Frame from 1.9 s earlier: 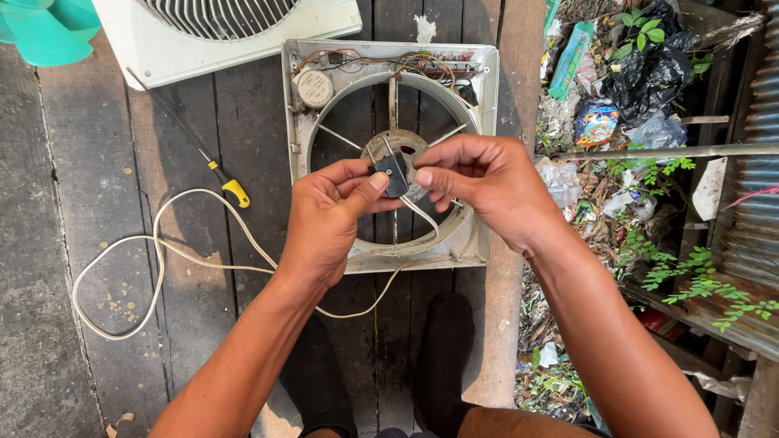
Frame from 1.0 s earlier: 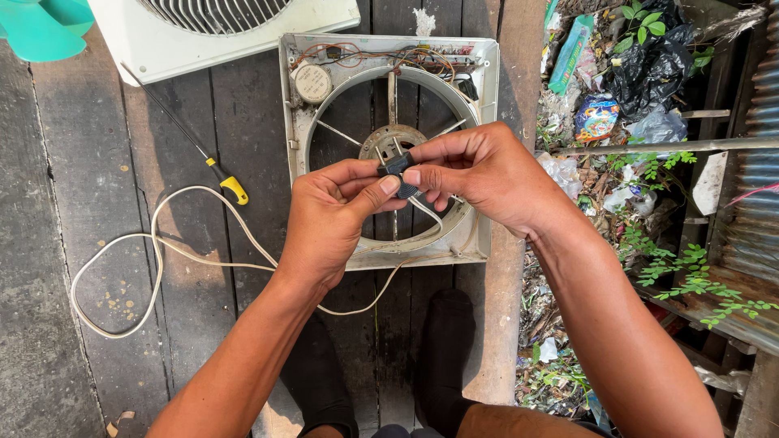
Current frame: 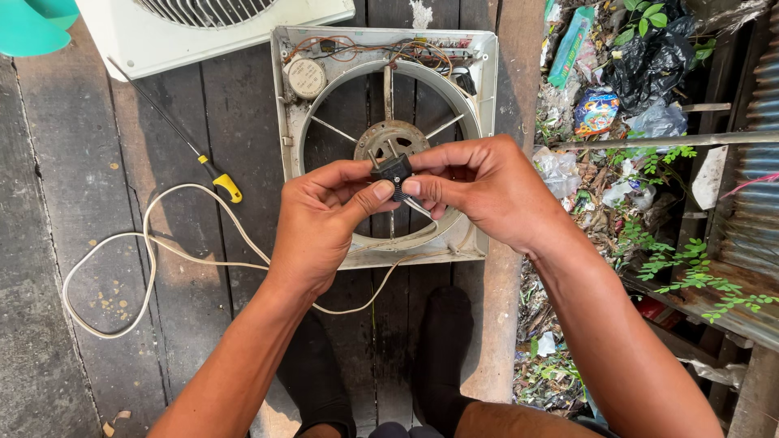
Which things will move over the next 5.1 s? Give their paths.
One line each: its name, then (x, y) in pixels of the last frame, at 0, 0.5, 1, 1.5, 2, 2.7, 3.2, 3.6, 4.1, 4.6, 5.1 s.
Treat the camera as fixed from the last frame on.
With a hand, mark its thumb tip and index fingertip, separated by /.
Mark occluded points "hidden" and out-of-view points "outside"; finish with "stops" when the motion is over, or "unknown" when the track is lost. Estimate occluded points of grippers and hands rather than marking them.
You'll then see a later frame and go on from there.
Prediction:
black two-pin plug with white cord: (394, 175) (394, 173) (398, 167) (389, 184) (387, 195) (374, 239) (371, 260) (375, 276) (364, 276) (363, 247) (372, 213)
left hand: (385, 186)/(387, 170) (392, 190)/(393, 172) (406, 183)/(403, 167) (386, 186)/(394, 173) (376, 199)/(394, 175) (360, 244)/(372, 223) (371, 261)/(364, 245) (373, 275)/(361, 259) (369, 276)/(347, 266) (364, 248)/(352, 232) (369, 202)/(359, 195)
right hand: (413, 188)/(406, 170) (408, 185)/(400, 171) (409, 181)/(402, 172) (428, 163)/(429, 153) (433, 187)/(424, 172) (405, 239)/(397, 215) (401, 252)/(393, 230) (402, 266)/(389, 246) (400, 271)/(389, 246) (402, 262)/(385, 230) (406, 242)/(389, 196)

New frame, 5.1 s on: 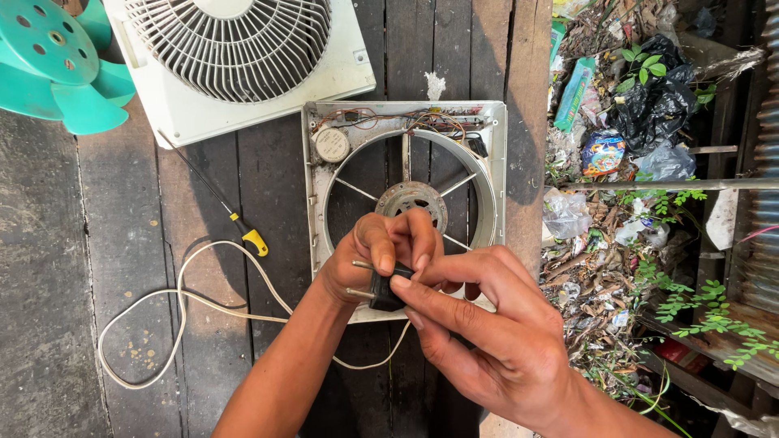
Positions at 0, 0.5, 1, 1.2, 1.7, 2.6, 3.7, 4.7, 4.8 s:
black two-pin plug with white cord: (388, 288) (391, 283) (385, 292) (388, 298) (392, 314) (422, 360) (451, 278) (449, 252) (441, 250)
yellow and black screwdriver: (235, 217) (235, 217) (235, 217) (235, 217) (235, 217) (235, 217) (235, 217) (342, 347) (358, 365)
left hand: (386, 275)/(377, 271) (386, 264)/(379, 268) (381, 275)/(371, 277) (383, 278)/(373, 283) (386, 296)/(375, 298) (414, 341)/(422, 337) (413, 277)/(437, 264) (408, 259)/(434, 242) (403, 250)/(429, 237)
right hand: (419, 315)/(403, 280) (413, 314)/(408, 269) (403, 329)/(398, 293) (402, 332)/(403, 291) (411, 334)/(411, 310) (449, 366)/(448, 348) (448, 262)/(443, 254) (290, 341)/(289, 333) (366, 368)/(363, 356)

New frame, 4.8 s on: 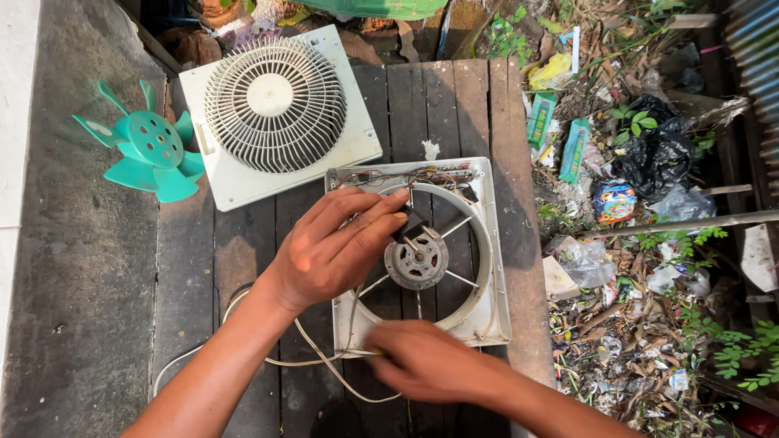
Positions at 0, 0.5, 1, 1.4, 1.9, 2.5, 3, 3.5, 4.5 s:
black two-pin plug with white cord: (409, 224) (384, 208) (388, 198) (394, 208) (391, 208) (390, 201) (379, 177) (381, 177) (385, 191)
yellow and black screwdriver: (369, 353) (536, 313) (514, 324) (562, 331) (556, 328) (543, 312) (511, 271) (499, 287) (511, 285)
left hand: (385, 230)/(395, 210) (388, 220)/(371, 192) (393, 215)/(374, 187) (394, 227)/(386, 205) (391, 227)/(381, 204) (392, 223)/(382, 200) (383, 196)/(370, 177) (386, 191)/(374, 170) (390, 199)/(378, 178)
right hand: (380, 364)/(378, 356) (532, 328)/(533, 298) (510, 334)/(508, 310) (562, 345)/(565, 309) (560, 334)/(563, 308) (555, 327)/(554, 296) (516, 290)/(527, 270) (510, 299)/(497, 291) (510, 293)/(512, 277)

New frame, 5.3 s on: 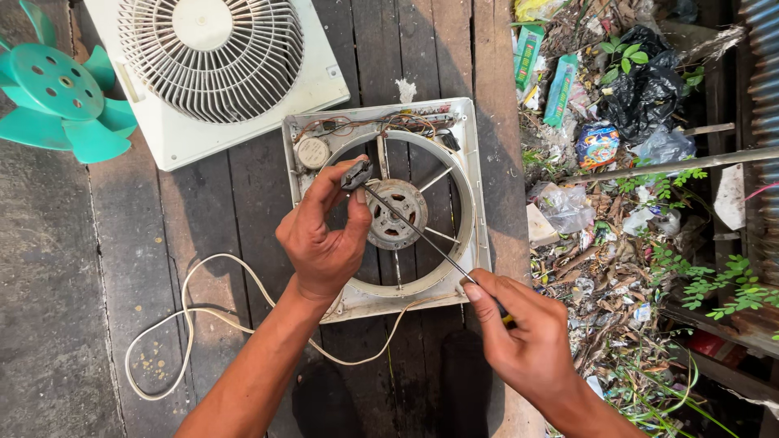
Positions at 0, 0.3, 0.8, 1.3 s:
yellow and black screwdriver: (476, 286) (462, 294) (446, 285) (457, 289)
right hand: (469, 289)/(466, 276) (460, 293)/(448, 296) (445, 289)/(438, 282) (439, 291)/(438, 271)

